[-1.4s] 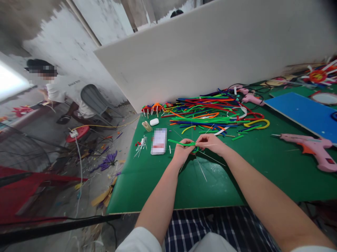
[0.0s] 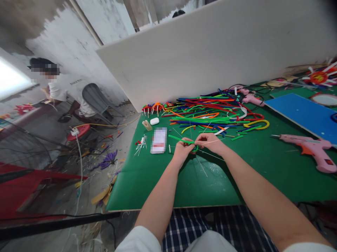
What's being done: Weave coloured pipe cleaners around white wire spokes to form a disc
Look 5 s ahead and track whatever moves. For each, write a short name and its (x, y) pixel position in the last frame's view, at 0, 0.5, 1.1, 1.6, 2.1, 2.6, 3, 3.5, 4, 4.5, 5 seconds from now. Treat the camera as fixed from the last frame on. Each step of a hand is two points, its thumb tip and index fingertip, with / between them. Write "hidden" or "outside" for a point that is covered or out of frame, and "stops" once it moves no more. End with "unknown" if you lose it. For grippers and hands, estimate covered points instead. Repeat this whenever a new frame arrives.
left hand: (197, 144)/(193, 143) (196, 143)/(193, 143) (195, 144)/(193, 144) (198, 146)/(195, 145) (200, 148)/(197, 147) stops
right hand: (195, 143)/(196, 144) (196, 142)/(196, 143) (195, 143)/(195, 143) (195, 143)/(196, 144) (196, 147)/(197, 146) (198, 144)/(199, 143) (197, 141)/(200, 140) (195, 141)/(197, 142) (201, 132)/(198, 134) (197, 142)/(197, 143) (195, 143)/(197, 145)

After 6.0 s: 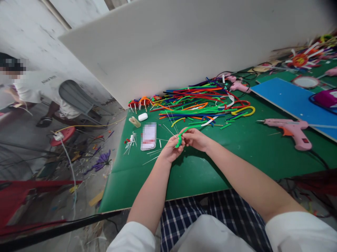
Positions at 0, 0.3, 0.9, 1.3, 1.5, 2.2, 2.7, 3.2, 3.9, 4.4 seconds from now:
white wire spokes with woven green pipe cleaner: (179, 141) (179, 140) (180, 138) (180, 136) (179, 136) (177, 136) (179, 136) (180, 136) (184, 133) (185, 133)
left hand: (182, 139)/(182, 138) (181, 137)/(182, 136) (181, 135)/(179, 134) (181, 134)/(178, 134) (179, 133)/(177, 133) (179, 132)/(177, 129) (179, 133)/(178, 131) (180, 133)/(179, 131) (183, 136)/(181, 129) (183, 137)/(183, 129)
right hand: (183, 135)/(181, 135) (182, 133)/(181, 133) (183, 130)/(182, 131) (184, 129)/(184, 132) (183, 130)/(183, 131) (181, 134)/(179, 132) (181, 134)/(181, 134) (183, 131)/(182, 133) (185, 127)/(185, 129) (186, 127)/(186, 128)

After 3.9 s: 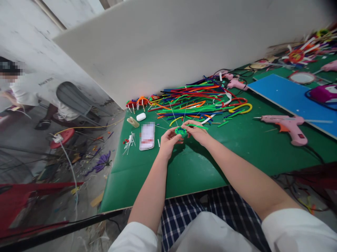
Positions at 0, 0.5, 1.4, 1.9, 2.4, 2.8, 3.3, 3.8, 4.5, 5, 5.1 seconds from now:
white wire spokes with woven green pipe cleaner: (181, 132) (182, 132) (182, 139) (182, 139) (182, 139) (181, 139) (184, 140) (182, 137) (172, 135) stops
left hand: (181, 135)/(178, 128) (180, 136)/(180, 128) (181, 135)/(178, 135) (181, 136)/(178, 135) (182, 136)/(180, 135) (181, 136)/(179, 135) (184, 137)/(181, 136) (180, 135)/(178, 134) (172, 132)/(171, 131) stops
right hand: (182, 126)/(183, 128) (184, 126)/(184, 127) (182, 132)/(182, 132) (183, 127)/(184, 132) (183, 125)/(185, 133) (187, 120)/(184, 132) (184, 124)/(187, 131) (184, 126)/(181, 126) (189, 120)/(186, 119) (176, 130)/(174, 130) (176, 131)/(174, 131)

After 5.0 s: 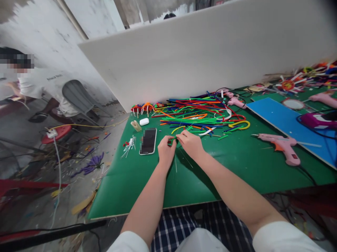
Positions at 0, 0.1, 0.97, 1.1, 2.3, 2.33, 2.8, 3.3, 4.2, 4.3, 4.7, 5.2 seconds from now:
white wire spokes with woven green pipe cleaner: (174, 140) (175, 141) (175, 140) (175, 141) (174, 144) (173, 144) (176, 144) (181, 145) (184, 143) (184, 143) (183, 145) (182, 146)
left hand: (175, 140)/(175, 138) (175, 140)/(174, 138) (174, 140)/(173, 139) (174, 140)/(173, 139) (174, 141)/(172, 139) (174, 141)/(172, 139) (177, 141)/(174, 140) (182, 143)/(179, 142) (181, 141)/(182, 138) (181, 140)/(181, 138) (182, 142)/(181, 139) (181, 141)/(179, 141)
right hand: (179, 138)/(177, 138) (179, 139)/(176, 138) (181, 138)/(179, 139) (180, 138)/(179, 140) (177, 141)/(172, 142) (178, 142)/(172, 141) (185, 134)/(181, 135) (190, 135)/(186, 134) (184, 138)/(184, 138) (183, 138)/(184, 138) (182, 142)/(182, 141) (181, 142)/(181, 142)

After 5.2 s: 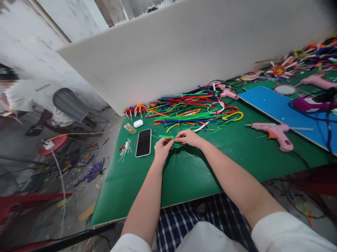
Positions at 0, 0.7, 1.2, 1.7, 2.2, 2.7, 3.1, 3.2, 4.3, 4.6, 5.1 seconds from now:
right hand: (175, 141)/(175, 141) (174, 141)/(174, 141) (174, 141)/(175, 138) (177, 136)/(179, 134) (176, 136)/(178, 134) (179, 136)/(176, 133) (177, 138)/(177, 139) (177, 138)/(177, 139) (175, 136)/(175, 135) stops

